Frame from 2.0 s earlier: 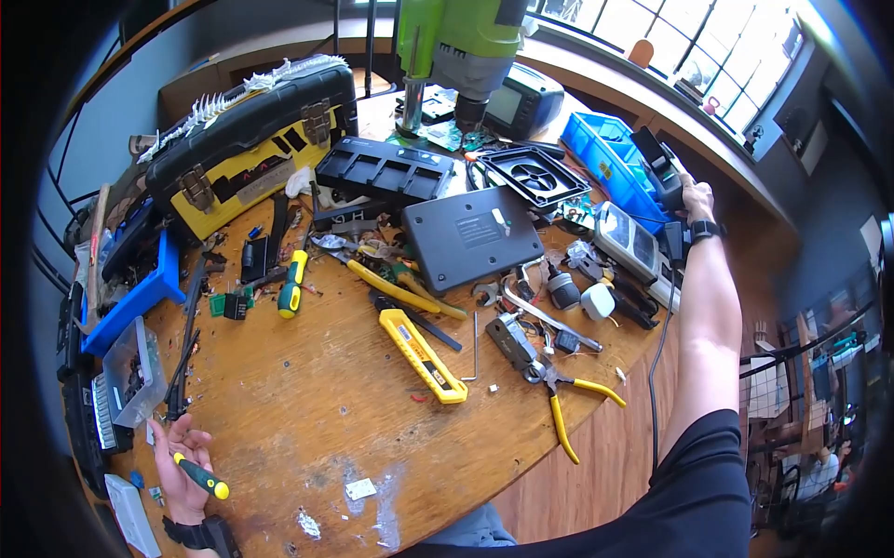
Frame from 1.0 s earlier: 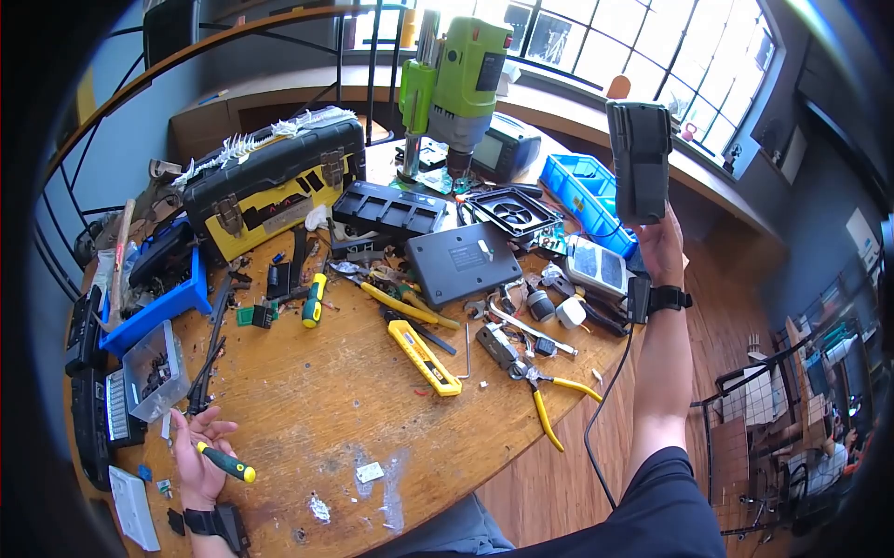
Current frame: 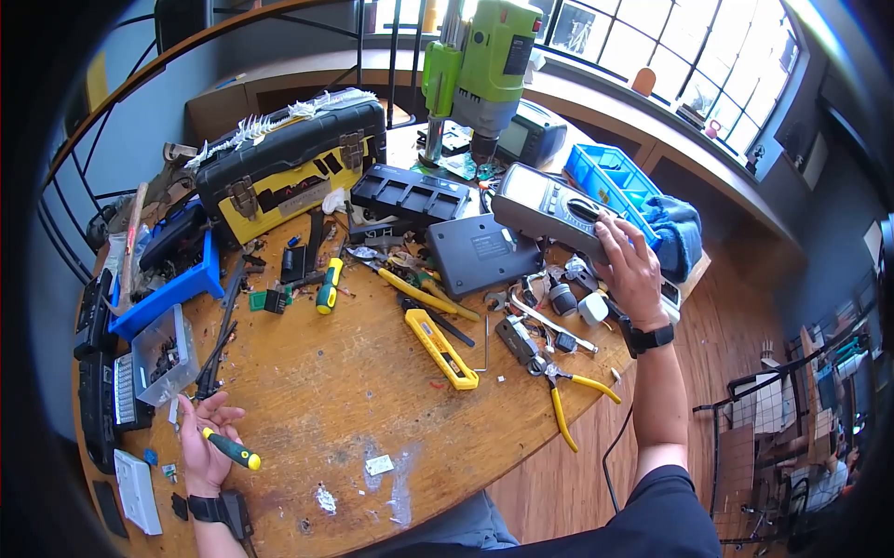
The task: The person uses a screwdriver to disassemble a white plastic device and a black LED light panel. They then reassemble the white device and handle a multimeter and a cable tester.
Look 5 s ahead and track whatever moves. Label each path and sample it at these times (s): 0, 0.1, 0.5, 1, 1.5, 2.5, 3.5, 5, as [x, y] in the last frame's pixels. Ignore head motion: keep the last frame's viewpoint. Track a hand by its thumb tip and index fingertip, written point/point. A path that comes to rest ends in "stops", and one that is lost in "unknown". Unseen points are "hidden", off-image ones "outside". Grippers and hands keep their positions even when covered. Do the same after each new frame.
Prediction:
green and yellow screwdriver: [221, 444] [220, 443] [219, 442] [219, 441] [218, 441] [220, 443] [222, 443] [200, 489]
dark gray multimeter: [556, 213] [556, 214] [558, 225] [586, 198] [669, 165] [659, 222] stops
gray Nanch screwdriver set case: [618, 259] [618, 259] [618, 259] [618, 259] [618, 259] [618, 259] [616, 243] [188, 444]
left hand: [181, 393]/[218, 393] [177, 394]/[219, 394] [180, 393]/[218, 392] [177, 393]/[218, 395] [178, 393]/[218, 394] [179, 393]/[219, 394] [182, 394]/[221, 393] [170, 435]/[195, 445]
right hand: [603, 255]/[601, 225] [602, 256]/[601, 226] [608, 263]/[606, 238] [618, 246]/[629, 217] [683, 177]/[674, 180] [680, 201]/[683, 214] [621, 276]/[617, 207] [228, 452]/[215, 332]

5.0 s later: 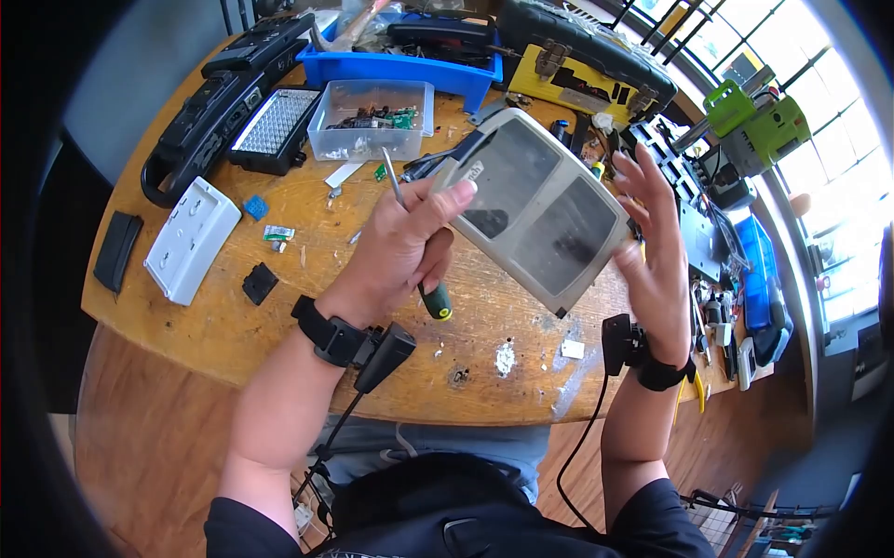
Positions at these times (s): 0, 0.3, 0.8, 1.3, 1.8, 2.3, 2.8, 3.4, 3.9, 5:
green and yellow screwdriver: [423, 272] [414, 257] [431, 245] [433, 249] [432, 248] [428, 239] [412, 236] [416, 236] [440, 268] [420, 256]
gray Nanch screwdriver set case: [532, 209] [512, 221] [511, 202] [512, 214] [512, 218] [519, 216] [518, 229] [522, 235] [576, 151] [767, 329]
left hand: [467, 182]/[469, 217] [440, 158]/[448, 201] [446, 188]/[475, 191] [433, 185]/[472, 213] [441, 199]/[474, 212] [448, 213]/[474, 210] [464, 205]/[463, 167] [471, 217]/[484, 176] [465, 194]/[473, 165] [435, 171]/[449, 153]
right hand: [595, 250]/[640, 150] [621, 249]/[556, 225] [579, 280]/[531, 230] [590, 309]/[532, 227] [592, 325]/[529, 234] [574, 322]/[529, 242] [556, 256]/[567, 204] [571, 237]/[578, 205] [606, 212]/[589, 190] [762, 335]/[752, 339]

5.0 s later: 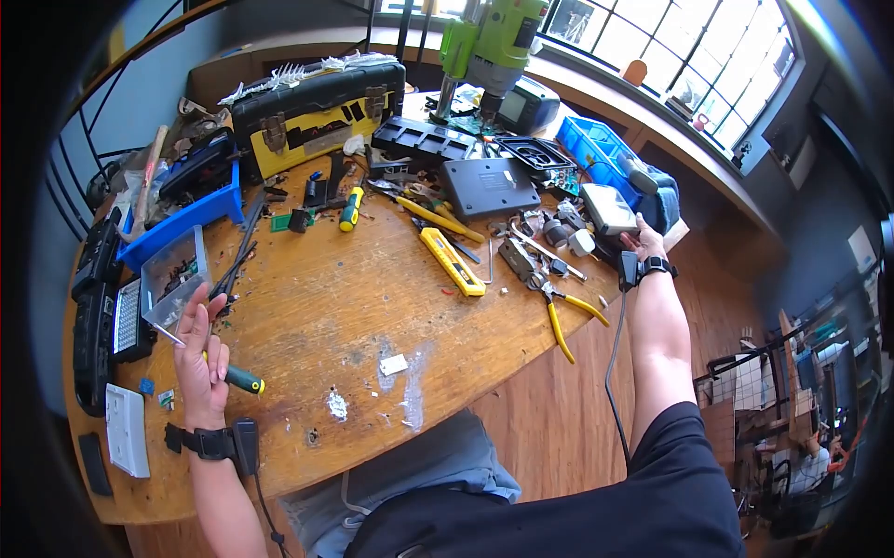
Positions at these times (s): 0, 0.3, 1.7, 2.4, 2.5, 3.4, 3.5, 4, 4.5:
beige network cable tester: hidden hidden [677, 261] [441, 234] [416, 248] [432, 253] [433, 248] [410, 319] [684, 192]
right hand: [637, 211]/[632, 221] [643, 216]/[636, 223] [685, 275]/[679, 273] [471, 274]/[447, 233] [441, 293]/[419, 244] [452, 319]/[433, 254] [448, 319]/[434, 250] [424, 354]/[408, 360] [673, 228]/[681, 220]

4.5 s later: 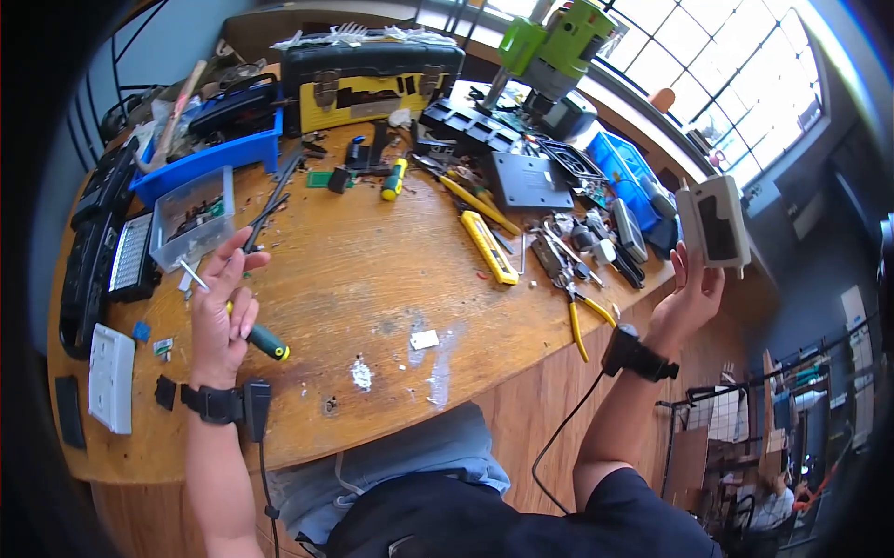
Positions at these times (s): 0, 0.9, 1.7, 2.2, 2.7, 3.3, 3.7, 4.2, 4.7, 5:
green and yellow screwdriver: [243, 322] [242, 320] [243, 320] [231, 315] [232, 307] [224, 294] [239, 251] [239, 253] [244, 232] [298, 193]
beige network cable tester: [714, 223] [661, 273] [656, 270] stops
left hand: [231, 254]/[246, 234] [226, 252]/[241, 230] [228, 252]/[242, 231] [182, 247]/[208, 226] [193, 249]/[225, 234] [177, 248]/[214, 225] [206, 245]/[223, 223] [207, 244]/[227, 227] [208, 244]/[232, 230] [207, 243]/[233, 233]
right hand: [700, 253]/[705, 247] [667, 275]/[662, 281] [674, 161]/[660, 160] [263, 350]/[263, 311] [241, 261]/[254, 256] [245, 322]/[253, 294] [254, 272]/[259, 254] [255, 276]/[254, 252] [259, 241]/[263, 217] [299, 187]/[313, 167]

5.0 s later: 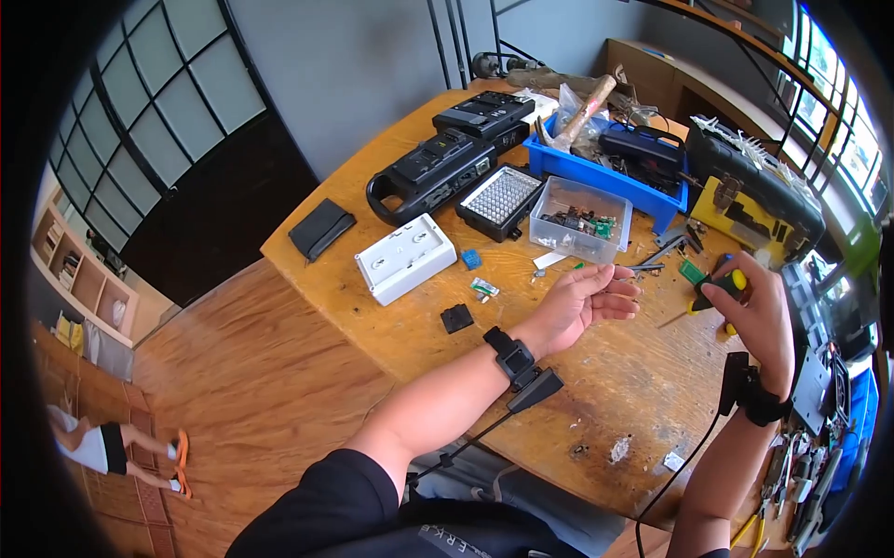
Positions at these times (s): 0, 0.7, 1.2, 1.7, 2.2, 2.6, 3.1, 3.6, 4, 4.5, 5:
green and yellow screwdriver: [705, 297] [709, 316] [723, 305] [723, 310] [725, 318] [723, 318] [722, 317] [720, 317] [724, 320] [711, 342] [712, 355]
black LED light panel: [500, 201] [500, 201] [500, 201] [500, 201] [500, 201] [500, 201] [506, 200] [501, 195] [507, 153] [664, 303] [654, 323]
left hand: [607, 264]/[628, 274] [718, 197]/[709, 190] [660, 241]/[652, 234] [728, 236]/[725, 236] [535, 179]/[530, 168] [507, 196]/[482, 170] [517, 226]/[493, 169] [506, 220]/[481, 166] [497, 157]/[509, 154] [604, 264]/[689, 292] [599, 277]/[652, 304]
right hand: [711, 294]/[726, 286] [717, 305]/[729, 293] [733, 305]/[731, 285] [727, 305]/[733, 290] [726, 316]/[740, 301] [725, 314]/[739, 300] [725, 312]/[739, 299] [723, 312]/[738, 296] [728, 318]/[736, 299] [713, 363]/[726, 341] [710, 368]/[721, 354]

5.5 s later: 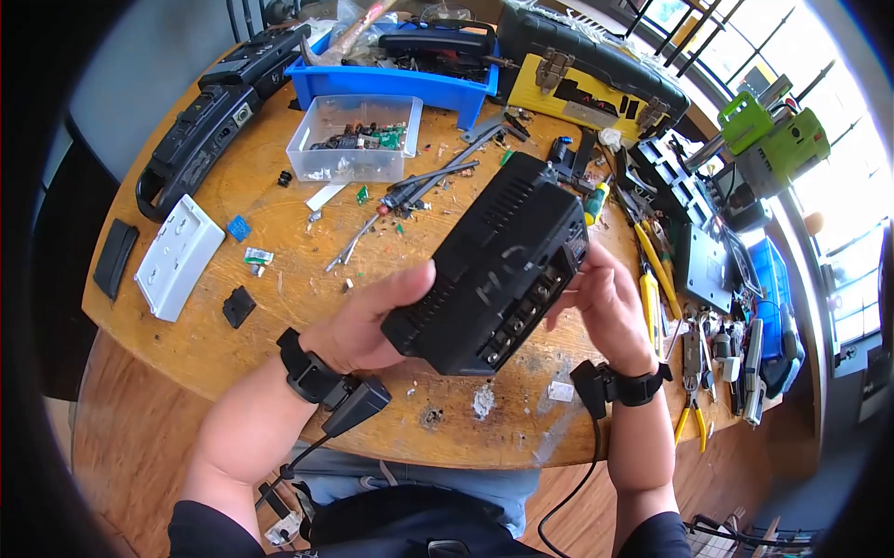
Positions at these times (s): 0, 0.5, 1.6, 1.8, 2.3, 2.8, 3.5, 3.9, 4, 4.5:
green and yellow screwdriver: [546, 247] [507, 235] stops
black LED light panel: [489, 265] [525, 300] [502, 325] [501, 325] [496, 346] [496, 347] [497, 349] [500, 350] [501, 351] [572, 302]
left hand: [408, 250]/[487, 257] [505, 373]/[496, 232] [505, 366]/[484, 225] [503, 364]/[487, 221] [496, 385]/[500, 252] [491, 381]/[496, 256] [487, 384]/[489, 260] [481, 386]/[484, 261] [478, 388]/[485, 261] [489, 387]/[492, 271]
right hand: [600, 269]/[552, 246] [600, 308]/[559, 224] [539, 354]/[538, 232] [541, 354]/[538, 233] [528, 371]/[530, 239] [530, 374]/[528, 241] [533, 375]/[527, 242] [532, 377]/[527, 243] [533, 381]/[527, 244] [659, 303]/[591, 240]

